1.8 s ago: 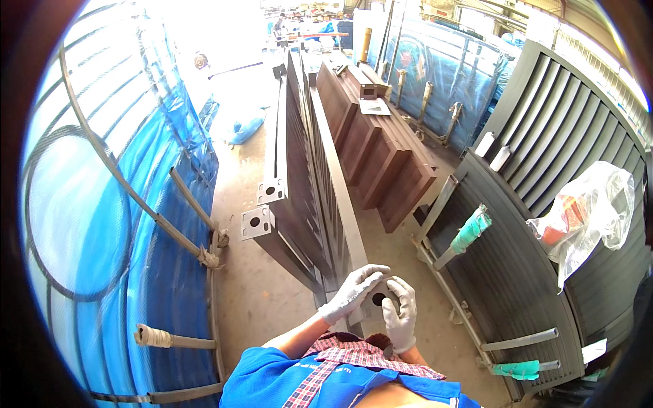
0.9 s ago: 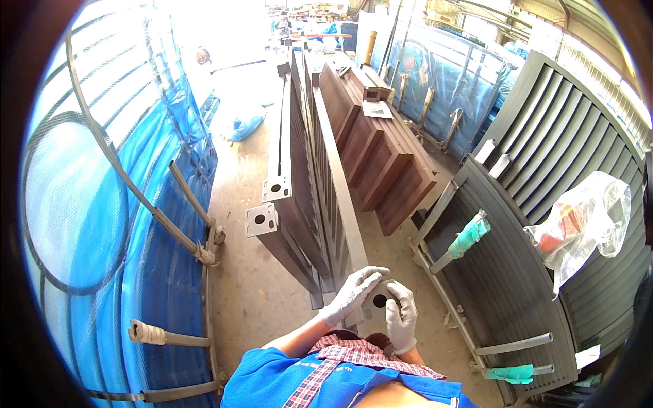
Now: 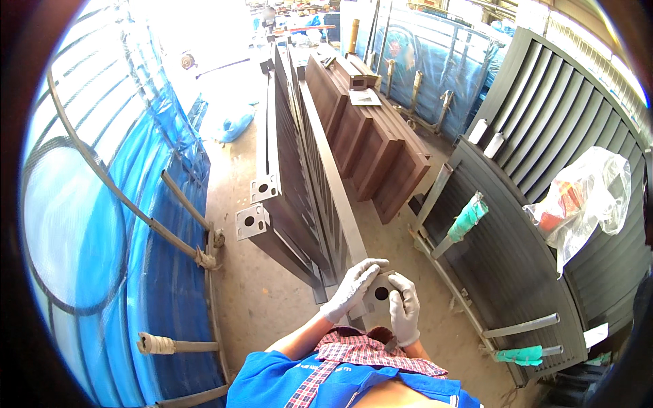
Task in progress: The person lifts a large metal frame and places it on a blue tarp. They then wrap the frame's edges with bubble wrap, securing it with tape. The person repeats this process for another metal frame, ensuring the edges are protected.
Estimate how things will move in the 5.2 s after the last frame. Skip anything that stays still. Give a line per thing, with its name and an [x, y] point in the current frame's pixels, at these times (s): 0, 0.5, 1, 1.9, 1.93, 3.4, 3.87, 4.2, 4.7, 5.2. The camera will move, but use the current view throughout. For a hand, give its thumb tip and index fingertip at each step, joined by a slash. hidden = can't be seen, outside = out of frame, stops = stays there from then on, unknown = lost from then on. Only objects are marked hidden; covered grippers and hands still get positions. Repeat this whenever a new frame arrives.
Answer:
large gray slatted metal gate frame: [324, 189] [325, 188] [324, 189] [324, 188] [324, 188] [332, 183] [362, 207] [376, 223] [329, 203] [323, 189]
left hand: [378, 268]/[387, 264] [377, 268]/[385, 265] [376, 268]/[385, 265] [375, 268]/[384, 265] [375, 268]/[385, 265] [378, 314]/[363, 284] [352, 321]/[347, 306] [356, 315]/[345, 297] [336, 321]/[317, 303] [345, 326]/[335, 299]

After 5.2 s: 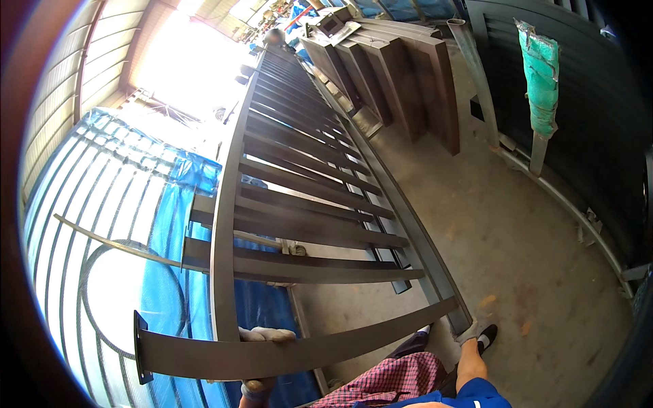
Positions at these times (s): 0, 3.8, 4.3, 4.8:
large gray slatted metal gate frame: [304, 158] [183, 60] [192, 61] [183, 74]
right hand: [474, 315]/[463, 314] [200, 52]/[203, 50] [206, 58]/[209, 56] [214, 53]/[216, 50]

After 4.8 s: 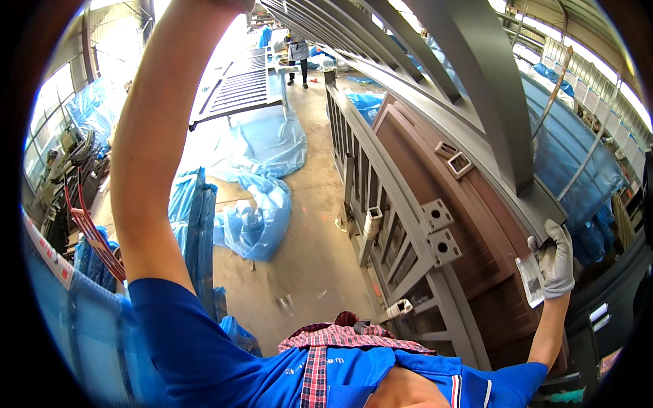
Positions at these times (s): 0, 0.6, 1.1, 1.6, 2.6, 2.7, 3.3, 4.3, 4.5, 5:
large gray slatted metal gate frame: [383, 36] [288, 19] [245, 23] [232, 34] [241, 55] [242, 55] [233, 68] [241, 77] [248, 77] [248, 75]
right hand: [551, 221]/[550, 215] [453, 122]/[453, 114] [364, 85]/[368, 82] [318, 76]/[324, 73] [305, 111]/[302, 116] [306, 111]/[302, 116] [303, 104]/[301, 111] [284, 97]/[281, 100] [282, 99]/[281, 104] [278, 101]/[277, 105]

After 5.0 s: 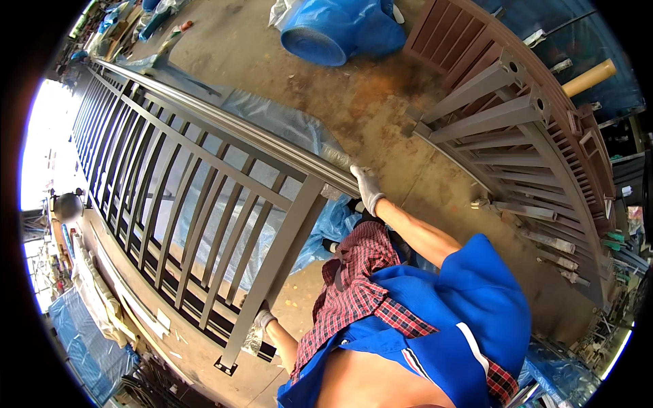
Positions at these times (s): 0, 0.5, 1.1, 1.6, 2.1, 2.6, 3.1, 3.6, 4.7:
large gray slatted metal gate frame: [168, 163] [165, 172] [157, 183] [141, 169] [142, 163] [142, 166] [154, 163] stops
clear bubble wrap piece: [335, 163] [335, 163] [335, 163] [335, 163] [335, 163] [335, 163] [335, 163] [335, 163] [327, 196]
left hand: [256, 295]/[249, 297] [269, 289]/[261, 289] [266, 283]/[268, 277] [269, 291]/[275, 285] [294, 263]/[270, 260] [295, 259]/[277, 254] [294, 257]/[277, 254] [308, 239]/[287, 227] [305, 221]/[295, 214]
right hand: [352, 167]/[351, 171] [359, 156]/[357, 163] [367, 141]/[363, 146] [364, 143]/[369, 148] [375, 143]/[373, 151] [367, 158]/[358, 167] [363, 160]/[355, 169] [350, 151]/[341, 165] [341, 172]/[341, 157]

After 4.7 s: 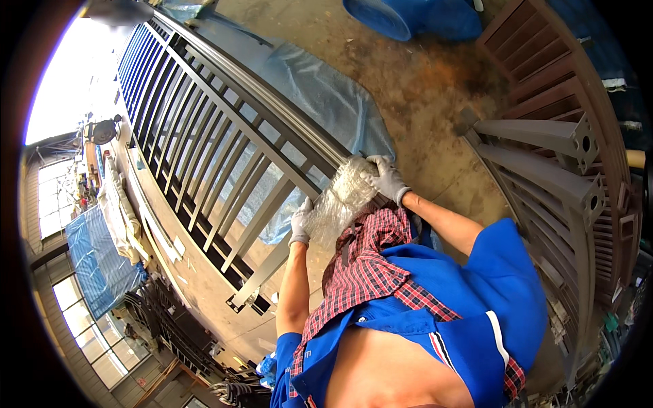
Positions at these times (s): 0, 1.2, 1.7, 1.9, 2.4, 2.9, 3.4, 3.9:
large gray slatted metal gate frame: [189, 117] [186, 118] [183, 124] [183, 124] [183, 124] [183, 124] [178, 243] [175, 234]
clear bubble wrap piece: [249, 297] [249, 297] [249, 297] [249, 297] [249, 297] [249, 297] [260, 270] [234, 288]
left hand: [321, 208]/[314, 198] [327, 209]/[318, 195] [292, 200]/[290, 191] [331, 202]/[323, 188] [320, 224]/[303, 214] [260, 316]/[257, 315] [259, 287]/[269, 280] [235, 299]/[233, 297]
right hand: [364, 174]/[369, 158] [369, 163]/[369, 161] [361, 172]/[369, 159] [364, 167]/[365, 158] [330, 157]/[331, 139] [251, 280]/[245, 271] [263, 275]/[247, 267] [266, 277]/[252, 267]

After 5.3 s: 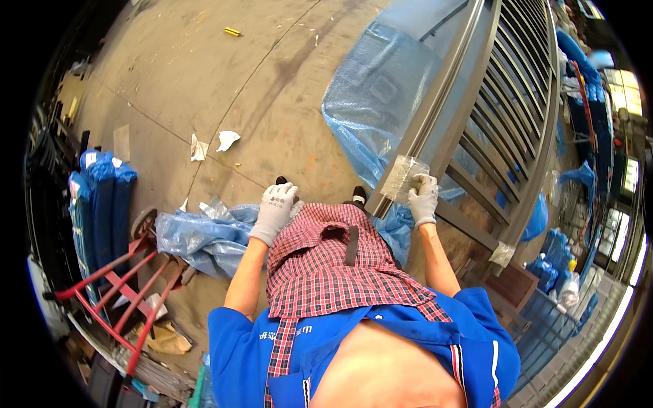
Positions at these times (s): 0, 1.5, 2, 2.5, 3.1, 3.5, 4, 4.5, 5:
large gray slatted metal gate frame: [510, 76] [510, 76] [510, 76] [521, 19] [518, 20] [517, 23] stops
left hand: [302, 203]/[296, 188] outside outside outside outside outside outside outside outside
right hand: [415, 189]/[416, 180] outside [486, 1]/[490, 5] [486, 7]/[494, 17] [488, 7]/[488, 16] stops

